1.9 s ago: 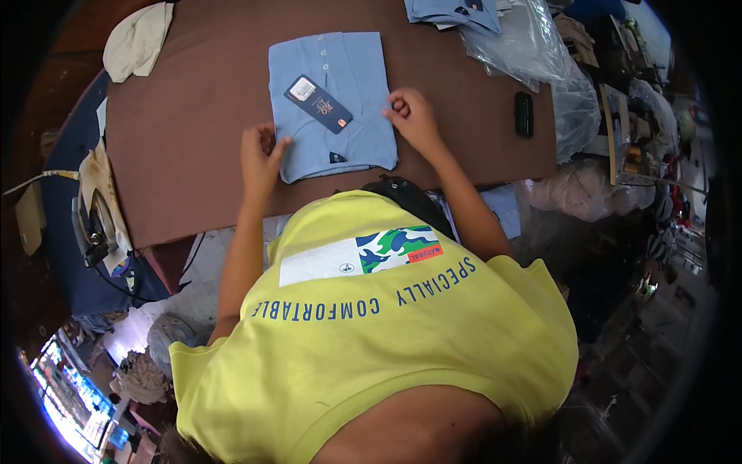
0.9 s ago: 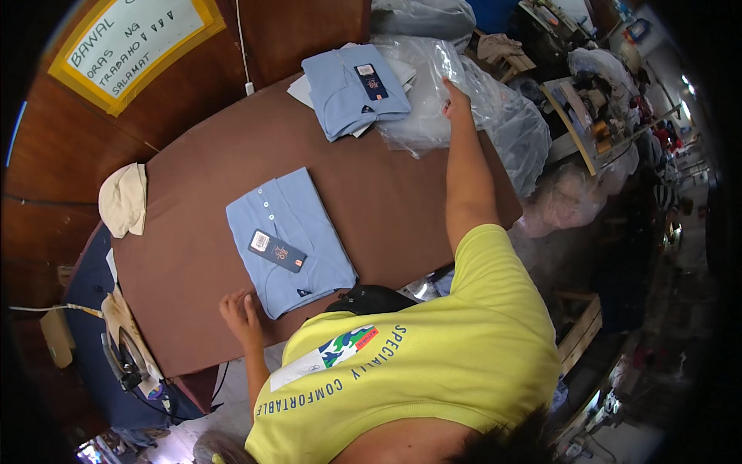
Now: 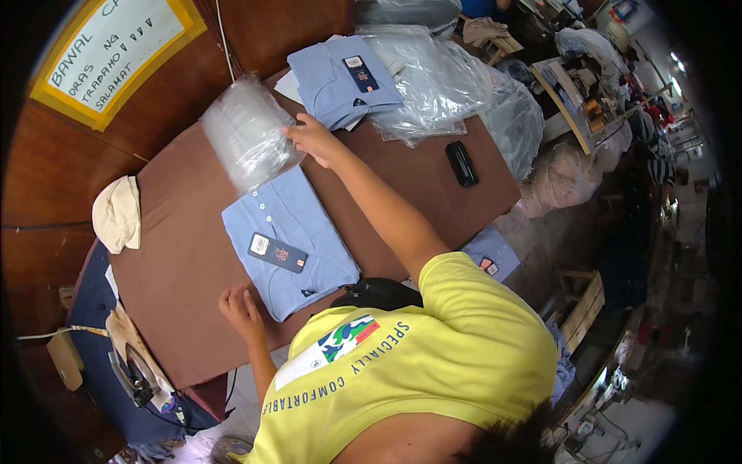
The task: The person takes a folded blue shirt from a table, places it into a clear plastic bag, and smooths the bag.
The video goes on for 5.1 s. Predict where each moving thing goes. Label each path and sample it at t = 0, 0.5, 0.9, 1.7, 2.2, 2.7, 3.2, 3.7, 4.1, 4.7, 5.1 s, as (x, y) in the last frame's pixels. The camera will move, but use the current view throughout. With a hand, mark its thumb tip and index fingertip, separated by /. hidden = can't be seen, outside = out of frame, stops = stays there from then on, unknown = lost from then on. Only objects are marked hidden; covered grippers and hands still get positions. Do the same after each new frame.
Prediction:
bundle of clear plastic bags: (247, 133) (237, 144) (237, 144) (229, 143) (437, 58) (412, 90) stops
single clear plastic bag: (427, 88) (427, 86) (413, 97) (226, 336) (207, 304) (227, 232) (252, 211) (243, 267) (234, 231) (239, 176) (254, 203)
left hand: (245, 294)/(240, 288) (243, 292)/(238, 286) (265, 264)/(253, 254) (218, 299)/(214, 285) (209, 258)/(208, 245) (227, 183)/(220, 173) (228, 243)/(233, 244) (233, 244)/(234, 244) (218, 226)/(232, 215) (172, 207)/(190, 190) (237, 205)/(240, 207)
right hand: (287, 126)/(290, 124) (427, 103)/(432, 104) (398, 119)/(401, 120) (245, 143)/(247, 134) (456, 82)/(460, 69) (274, 268)/(251, 226) (301, 143)/(300, 140) (258, 194)/(230, 139) (244, 180)/(246, 176) (283, 126)/(297, 140) (296, 156)/(293, 160)

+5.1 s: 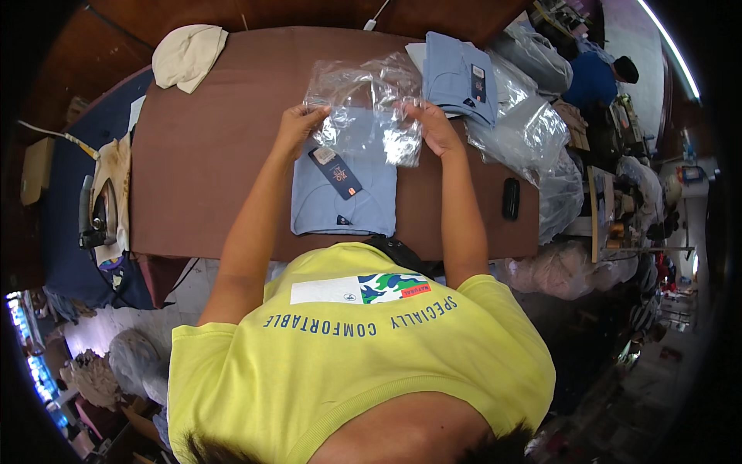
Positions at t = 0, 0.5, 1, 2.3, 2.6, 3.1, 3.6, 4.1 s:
single clear plastic bag: (365, 111) (360, 131) (345, 153) (341, 154) (319, 163) (300, 167) (295, 161) (303, 173)
left hand: (329, 109)/(326, 113) (323, 144)/(325, 133) (321, 163)/(322, 153) (266, 133)/(267, 133) (256, 142)/(259, 143) (232, 154)/(239, 152) (227, 151)/(236, 148) (242, 161)/(247, 156)
right hand: (409, 104)/(400, 106) (429, 86)/(420, 84) (363, 115)/(347, 117) (419, 211)/(417, 210) (408, 274)/(409, 260) (391, 306)/(400, 285) (401, 329)/(411, 308) (419, 335)/(428, 312)

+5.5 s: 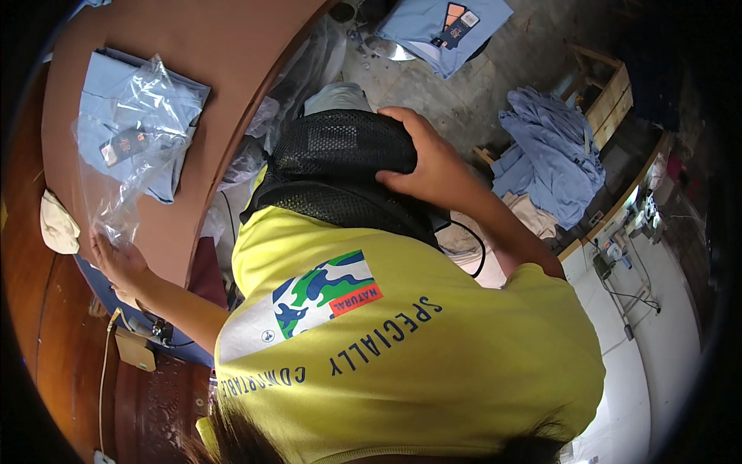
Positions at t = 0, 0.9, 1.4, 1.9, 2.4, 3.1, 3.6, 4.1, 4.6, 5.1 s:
single clear plastic bag: (131, 151) (266, 37) (307, 26) (378, 44) (417, 67) (390, 59) (380, 68) (351, 82) (376, 70) (378, 76)
left hand: (95, 232)/(87, 225) (331, 133)/(343, 101) (357, 101)/(362, 84) (365, 110)/(381, 104) (373, 121)/(388, 93) (351, 120)/(366, 97) (336, 127)/(355, 106) (303, 142)/(313, 99) (292, 118)/(296, 92) (284, 133)/(286, 107)
right hand: (381, 175)/(385, 111) (400, 127)/(402, 107) (389, 124)/(383, 74) (400, 138)/(397, 81) (406, 146)/(392, 83) (397, 131)/(389, 77) (398, 131)/(386, 77) (383, 138)/(359, 102) (344, 126)/(334, 95) (344, 125)/(334, 96)

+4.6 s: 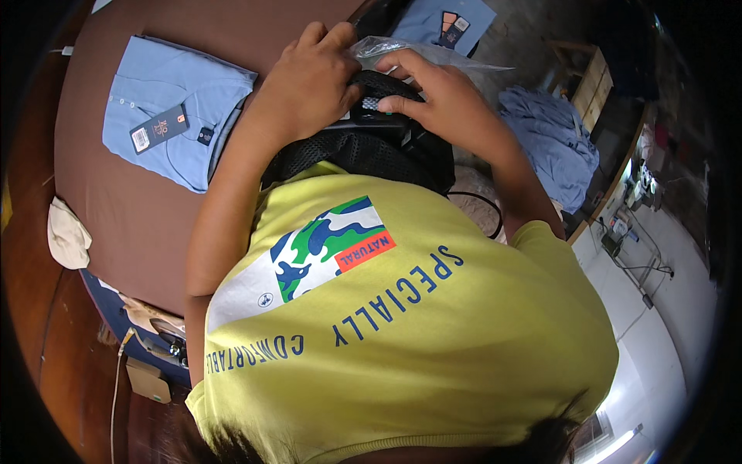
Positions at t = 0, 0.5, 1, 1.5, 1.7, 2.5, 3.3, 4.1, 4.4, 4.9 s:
single clear plastic bag: (417, 50) (423, 50) (429, 49) (427, 47) (428, 48) (407, 50) stops
left hand: (350, 88)/(351, 69) (349, 95)/(347, 77) (347, 103)/(349, 79) (344, 103)/(350, 77) (345, 104)/(351, 78) (337, 90)/(343, 69) (352, 80)/(342, 71) stops
right hand: (393, 94)/(386, 69) (394, 94)/(387, 68) (395, 94)/(388, 70) (394, 95)/(385, 70) (392, 95)/(385, 70) (381, 140)/(367, 71) (377, 138)/(376, 72) (378, 143)/(380, 77) (379, 143)/(379, 77) (391, 144)/(378, 76)

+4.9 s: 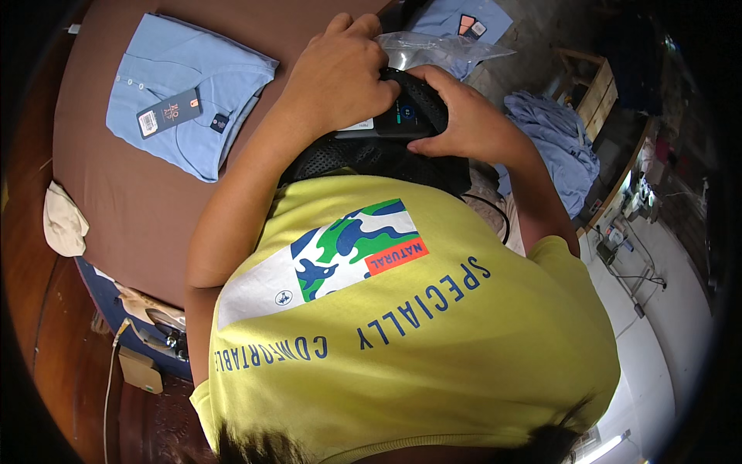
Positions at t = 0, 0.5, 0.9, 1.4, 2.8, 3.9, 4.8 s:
single clear plastic bag: (438, 51) (437, 49) (434, 46) (427, 41) (396, 34) (153, 66) (124, 103)
left hand: (386, 82)/(371, 65) (382, 80)/(370, 65) (380, 78)/(368, 63) (368, 75)/(360, 60) (318, 99)/(323, 60) (140, 157)/(114, 150) (121, 183)/(111, 174)

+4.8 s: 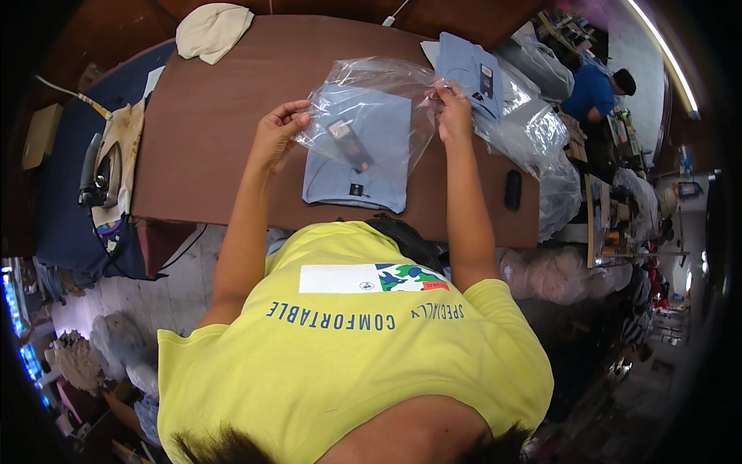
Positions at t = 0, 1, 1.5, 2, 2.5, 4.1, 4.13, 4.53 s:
single clear plastic bag: (366, 111) (356, 107) (380, 94) (379, 124) (363, 139) (315, 163) (313, 159) (308, 151)
left hand: (309, 118)/(306, 103) (329, 125)/(331, 118) (316, 99)/(309, 102) (327, 98)/(327, 96) (319, 99)/(320, 104) (300, 126)/(295, 122) (297, 123)/(292, 120) (253, 99)/(248, 95)
right hand: (439, 84)/(434, 84) (383, 94)/(384, 73) (437, 88)/(430, 77) (448, 120)/(433, 111) (409, 135)/(400, 124) (376, 198)/(364, 200) (377, 198)/(366, 200) (401, 198)/(386, 198)

